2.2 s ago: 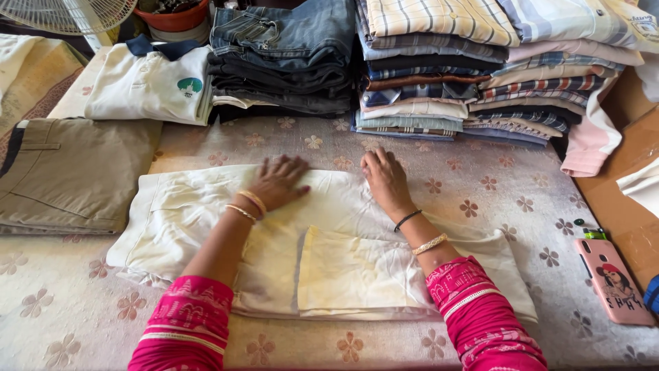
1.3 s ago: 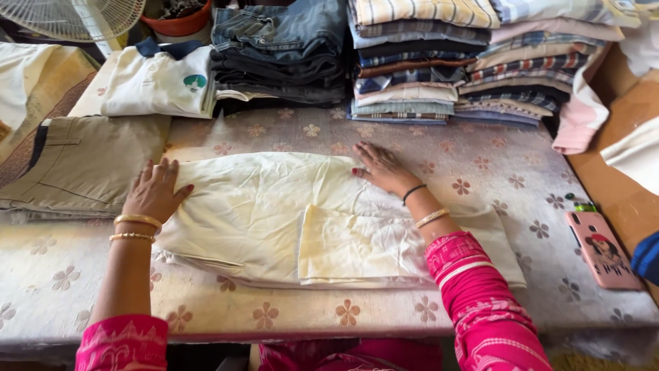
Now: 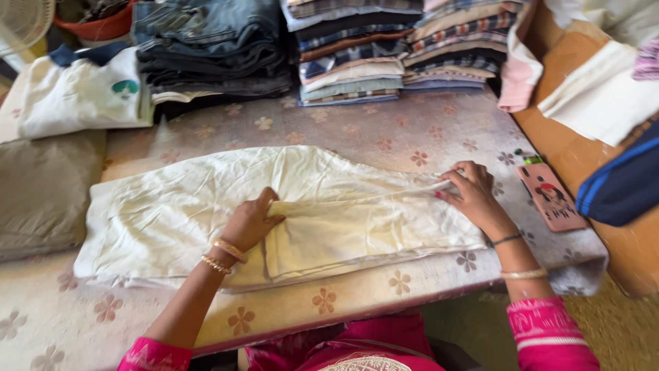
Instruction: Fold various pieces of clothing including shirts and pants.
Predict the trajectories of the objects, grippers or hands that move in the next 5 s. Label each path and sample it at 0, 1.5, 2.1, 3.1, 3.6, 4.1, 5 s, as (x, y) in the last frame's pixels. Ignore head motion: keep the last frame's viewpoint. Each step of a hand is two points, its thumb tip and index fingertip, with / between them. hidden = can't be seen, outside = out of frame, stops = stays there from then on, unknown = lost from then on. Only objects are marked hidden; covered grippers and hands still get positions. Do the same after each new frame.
cream white pants: (283, 214) (285, 223) (283, 223) (276, 224) (274, 222) (268, 222) (271, 217)
left hand: (284, 216)/(274, 199) (294, 214)/(281, 194) (304, 230)/(289, 212) (277, 226)/(289, 221) (218, 245)/(223, 223) (199, 255)/(201, 229) (277, 277)/(275, 232)
right hand: (439, 198)/(442, 183) (470, 208)/(478, 183) (460, 214)/(477, 184) (475, 206)/(474, 194) (456, 220)/(455, 202) (440, 219)/(440, 200) (430, 203)/(434, 179)

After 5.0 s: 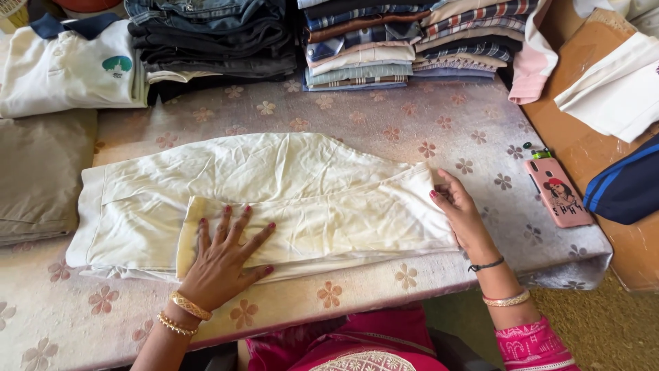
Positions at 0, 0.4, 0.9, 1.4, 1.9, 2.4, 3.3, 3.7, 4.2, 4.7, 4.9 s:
cream white pants: (268, 206) (271, 206) (315, 197) (347, 203) (314, 200) (299, 204) (306, 206) (304, 207) (300, 206) (260, 211) (255, 219)
left hand: (274, 269)/(272, 223) (271, 268)/(273, 225) (315, 265)/(316, 222) (349, 266)/(349, 236) (343, 189)/(349, 176) (335, 204)/(340, 159) (384, 248)/(375, 200) (378, 245)/(361, 198) (354, 228)/(345, 197) (234, 218)/(206, 165) (226, 223)/(222, 182)
right hand: (432, 198)/(437, 174) (421, 201)/(421, 188) (483, 151)/(478, 136) (506, 174)/(505, 156) (400, 167)/(397, 150) (383, 205)/(381, 181) (372, 189)/(381, 154) (409, 213)/(422, 176) (375, 177)/(373, 147) (240, 228)/(227, 209) (274, 207)/(262, 182)

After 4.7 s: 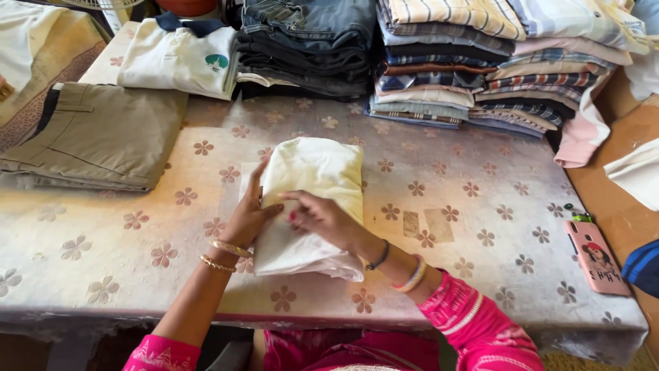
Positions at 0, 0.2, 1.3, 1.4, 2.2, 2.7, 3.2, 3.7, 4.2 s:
cream white pants: (309, 206) (305, 212) (299, 212) (301, 212) (302, 205) (362, 212) (354, 216) (354, 210) (359, 209)
left hand: (284, 207)/(269, 156) (275, 211)/(281, 173) (352, 290)/(366, 261) (347, 297)/(361, 259) (276, 256)/(298, 220) (315, 178)/(315, 130) (321, 165)/(302, 139) (353, 257)/(365, 235) (389, 253)/(372, 240)
right hand: (292, 217)/(280, 198) (327, 204)/(320, 180) (331, 149)/(330, 144) (340, 149)/(338, 137) (329, 214)/(320, 203) (389, 154)/(372, 154) (391, 173)/(387, 166) (382, 187)/(383, 161) (382, 184)/(389, 163)

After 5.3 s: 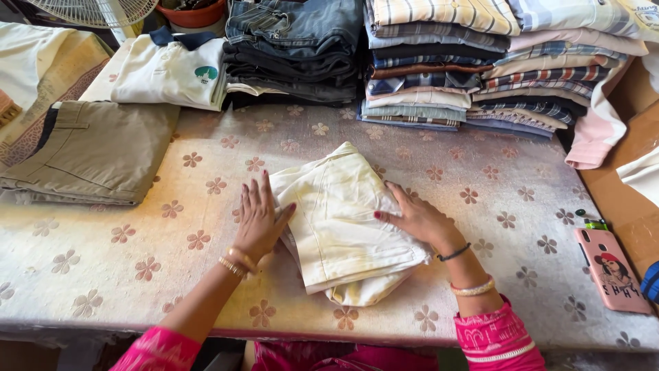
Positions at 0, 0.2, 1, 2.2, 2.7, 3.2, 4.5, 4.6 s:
cream white pants: (345, 225) (346, 222) (346, 221) (340, 219) (344, 217) (454, 202) (394, 193) (365, 191)
left hand: (296, 205)/(262, 172) (304, 243)/(265, 201) (319, 240)/(308, 215) (308, 233)/(310, 220) (318, 229)/(323, 222) (427, 200)/(424, 181) (360, 183)/(368, 163) (325, 179)/(334, 158)
right hand: (377, 217)/(390, 183) (375, 242)/(392, 188) (377, 238)/(382, 186) (376, 234)/(369, 195) (384, 227)/(380, 192) (496, 218)/(500, 181) (436, 206)/(432, 175) (404, 205)/(399, 172)

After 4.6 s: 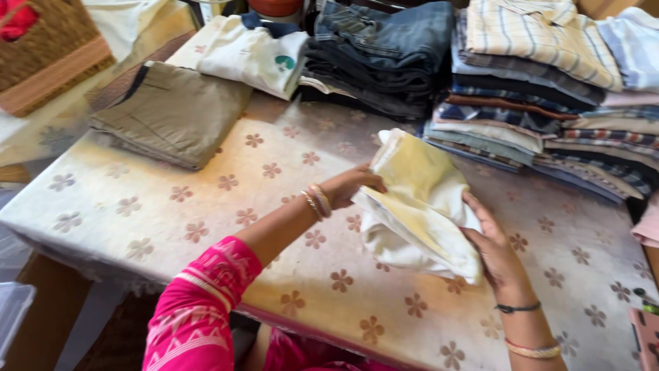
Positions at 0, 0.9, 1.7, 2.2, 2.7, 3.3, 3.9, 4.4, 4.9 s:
cream white pants: (420, 206) (348, 194) (345, 186) (344, 188) (345, 191) (340, 190) (310, 182) (161, 96) (156, 107)
left hand: (383, 185)/(395, 167) (315, 193)/(323, 158) (364, 223)/(365, 183) (365, 302)/(380, 292) (320, 179)/(299, 142) (312, 176)/(297, 161) (281, 172)/(286, 149) (131, 96)/(141, 75) (128, 116)/(100, 88)
right hand: (459, 229)/(460, 196) (393, 174)/(406, 145) (364, 194)/(376, 160) (370, 186)/(382, 158) (377, 180)/(395, 154) (371, 184)/(385, 165) (349, 184)/(358, 148) (221, 112)/(222, 70) (197, 130)/(201, 99)

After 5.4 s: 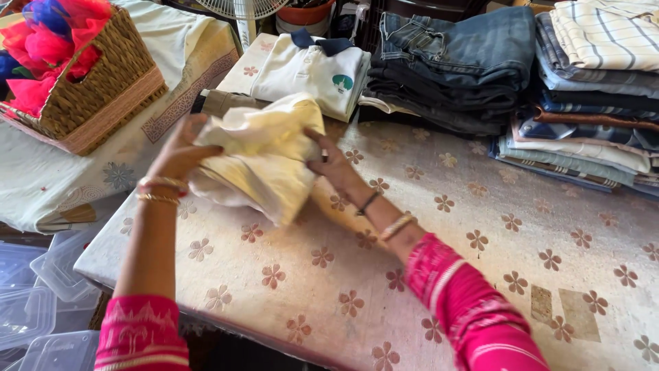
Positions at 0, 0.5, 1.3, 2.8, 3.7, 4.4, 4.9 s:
cream white pants: (257, 157) (454, 185) (493, 255) outside outside outside (579, 367)
folded khaki pants: (227, 102) (227, 102) (227, 102) (479, 184) (447, 237) (452, 236) (456, 236)
left hand: (223, 150)/(208, 118) (379, 182)/(358, 138) (400, 228)/(390, 186) (503, 290)/(547, 272) (450, 304)/(459, 297) (411, 232)/(408, 230) (399, 237)/(406, 237)
right hand: (300, 163)/(303, 127) (468, 165)/(464, 125) (518, 272)/(507, 235) (490, 209)/(454, 202) (504, 211)/(501, 194) (508, 213)/(495, 217) (514, 222)/(494, 217)

